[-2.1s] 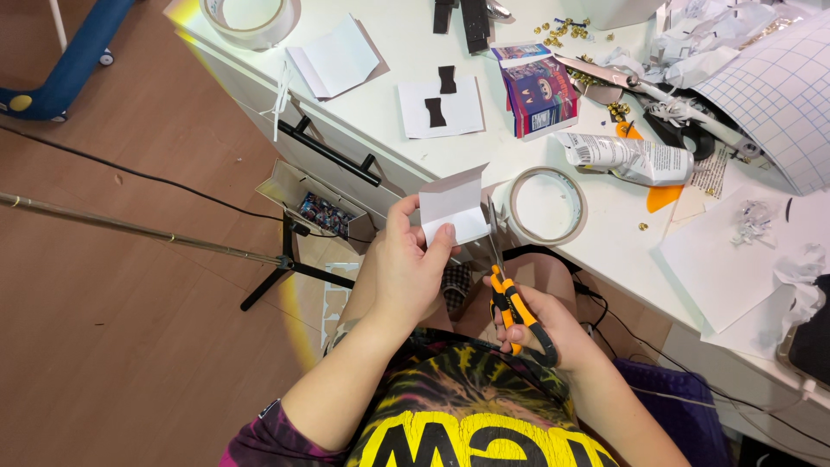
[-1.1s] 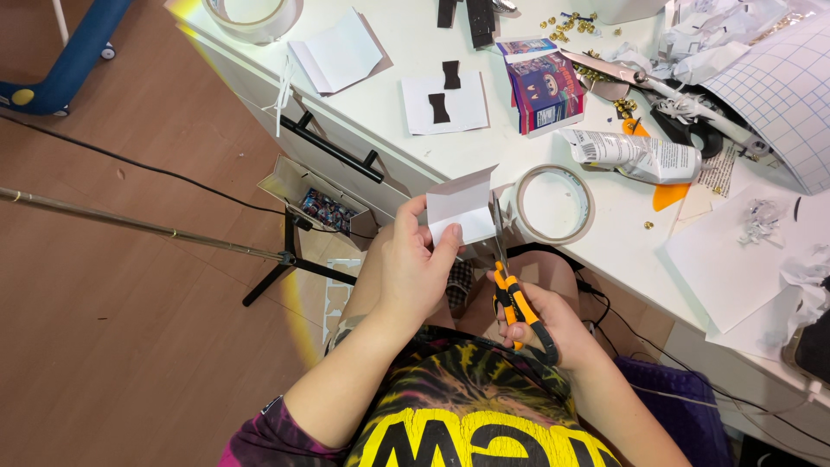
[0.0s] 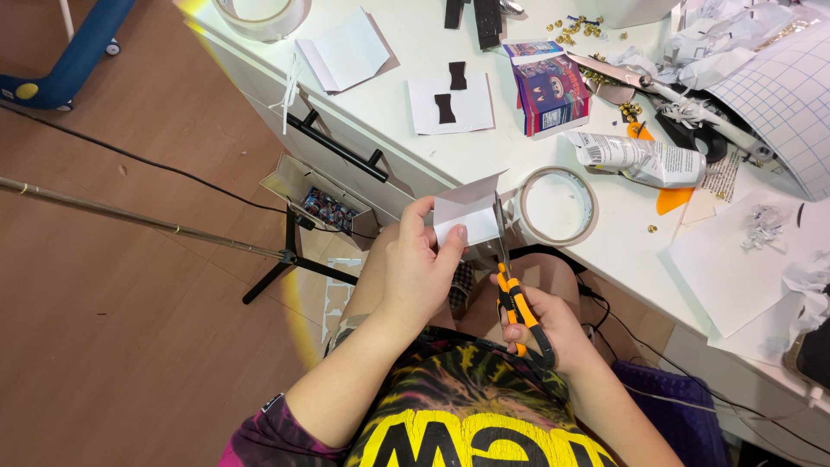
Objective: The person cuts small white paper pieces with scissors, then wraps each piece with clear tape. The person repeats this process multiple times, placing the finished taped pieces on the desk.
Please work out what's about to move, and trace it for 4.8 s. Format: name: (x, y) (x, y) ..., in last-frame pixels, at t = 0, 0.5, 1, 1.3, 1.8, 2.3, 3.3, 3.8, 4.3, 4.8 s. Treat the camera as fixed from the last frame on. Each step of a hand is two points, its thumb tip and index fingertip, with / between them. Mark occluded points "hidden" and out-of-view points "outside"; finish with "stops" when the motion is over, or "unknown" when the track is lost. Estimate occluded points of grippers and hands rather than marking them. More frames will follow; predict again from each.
orange and black scissors: (508, 283) (508, 282) (505, 281) (502, 282) (507, 291) (499, 311) (500, 303) stops
folded paper piece with cartoon print and white back: (467, 213) (466, 213) (457, 215) (421, 208) (553, 189) (478, 179) (465, 231) (473, 230) (478, 234) (478, 236)
left hand: (458, 231)/(438, 203) (459, 229)/(438, 201) (452, 226)/(443, 211) (434, 208)/(438, 207) (550, 199)/(548, 202) (479, 189)/(486, 225) (476, 241)/(484, 266) (482, 243)/(485, 263) (485, 247)/(489, 261) (488, 252)/(490, 265)
right hand: (497, 327)/(502, 319) (494, 326)/(500, 318) (498, 326)/(488, 311) (491, 327)/(489, 301) (494, 337)/(500, 309) (501, 361)/(485, 297) (485, 365)/(475, 279) (490, 369)/(474, 283) (477, 346)/(481, 281) (485, 340)/(485, 290)

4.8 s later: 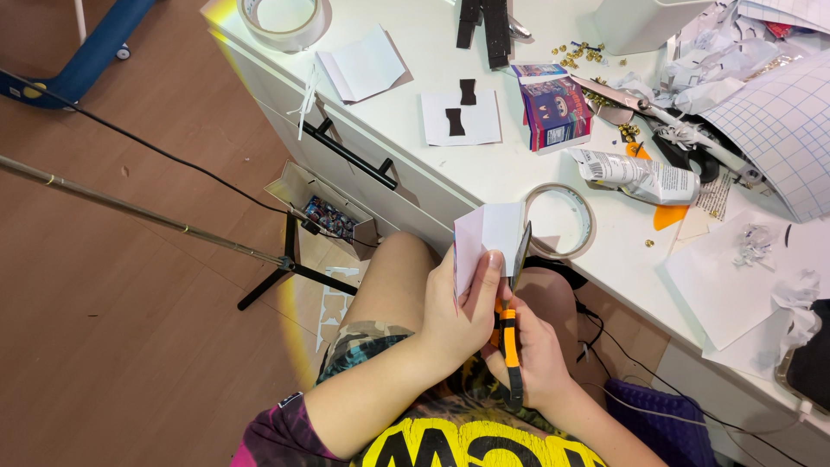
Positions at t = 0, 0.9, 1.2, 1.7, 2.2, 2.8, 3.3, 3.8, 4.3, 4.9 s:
orange and black scissors: (507, 311) (507, 311) (505, 310) (506, 312) (511, 306) (526, 291) (530, 285) (549, 296) (555, 304) (498, 294)
folded paper piece with cartoon print and white back: (488, 243) (487, 245) (486, 246) (492, 247) (494, 243) (506, 257) (509, 260) (564, 123) (562, 114) (567, 112)
left hand: (497, 257)/(497, 271) (494, 260)/(498, 278) (493, 260)/(499, 280) (495, 258)/(500, 274) (500, 256)/(503, 275) (512, 271)/(517, 297) (515, 275)/(512, 290) (511, 110)/(522, 95) (508, 113)/(527, 85) (450, 266)/(439, 262)
right hand: (488, 348)/(488, 298) (486, 341)/(497, 295) (484, 339)/(499, 287) (488, 352)/(488, 306) (494, 346)/(494, 302) (493, 328)/(506, 307) (499, 316)/(521, 323) (509, 332)/(513, 297) (514, 340)/(540, 294) (502, 340)/(515, 277)

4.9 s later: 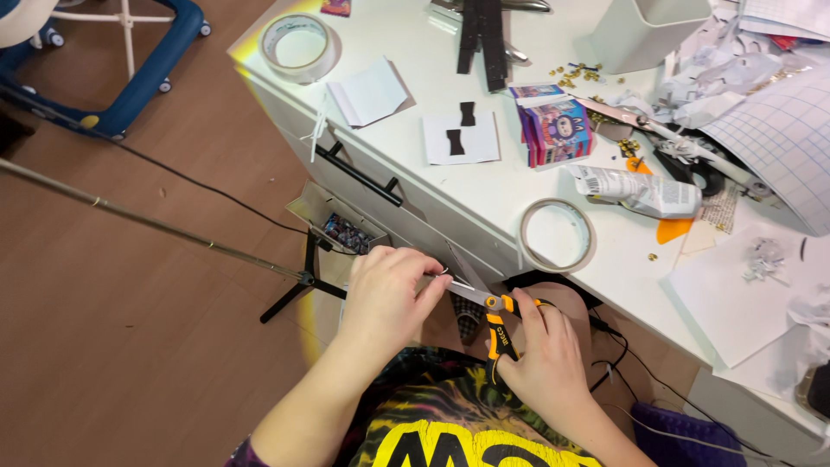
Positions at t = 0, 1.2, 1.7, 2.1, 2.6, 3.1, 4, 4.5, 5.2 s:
orange and black scissors: (495, 306) (461, 317) (484, 318) (673, 228) (670, 217) stops
thin white tape roll: (555, 235) (555, 235) (555, 235) (555, 235) (554, 236) (575, 265) (662, 336) (643, 339) (651, 338)
folded paper piece with cartoon print and white back: (368, 92) (368, 92) (368, 92) (368, 92) (368, 92) (368, 92) (368, 92) (390, 77) (394, 78)
left hand: (449, 279)/(439, 275) (321, 111)/(305, 98) (324, 111)/(275, 102) (326, 117)/(297, 93) (523, 246)/(535, 253) (523, 251)/(516, 240) (433, 128)/(425, 139) (387, 96)/(382, 97) (370, 89)/(370, 109)
right hand: (507, 354)/(518, 291) (484, 364)/(482, 307) (482, 357)/(497, 301) (660, 289)/(702, 247) (664, 267)/(680, 244) (500, 335)/(500, 284) (578, 287)/(603, 286) (561, 298)/(586, 297) (571, 299)/(600, 299)

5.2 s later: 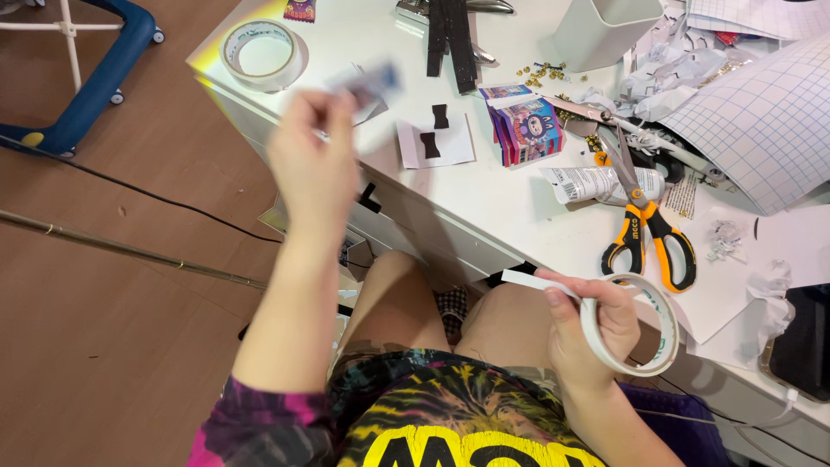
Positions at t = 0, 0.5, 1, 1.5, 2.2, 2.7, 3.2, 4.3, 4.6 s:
thin white tape roll: (629, 324) (627, 313) (630, 319) (628, 322) (632, 282) (626, 278) (634, 286) (608, 265) (573, 247)
folded paper piece with cartoon print and white back: (366, 86) (522, 294) (527, 302) (519, 299) (511, 291) (508, 290) (507, 289) (509, 305) (497, 323)
left hand: (342, 97)/(342, 118) (501, 281)/(505, 267) (509, 297)/(518, 279) (491, 276)/(499, 292) (473, 265)/(477, 287) (472, 263)/(475, 288) (471, 271)/(477, 273) (482, 303)/(493, 291) (471, 303)/(483, 294)
right hand: (553, 292)/(580, 291) (552, 283)/(584, 278) (554, 287)/(585, 284) (536, 287)/(567, 285) (546, 256)/(559, 253) (540, 254)/(557, 249) (542, 259)/(566, 253) (526, 265)/(541, 246) (529, 270)/(519, 267)

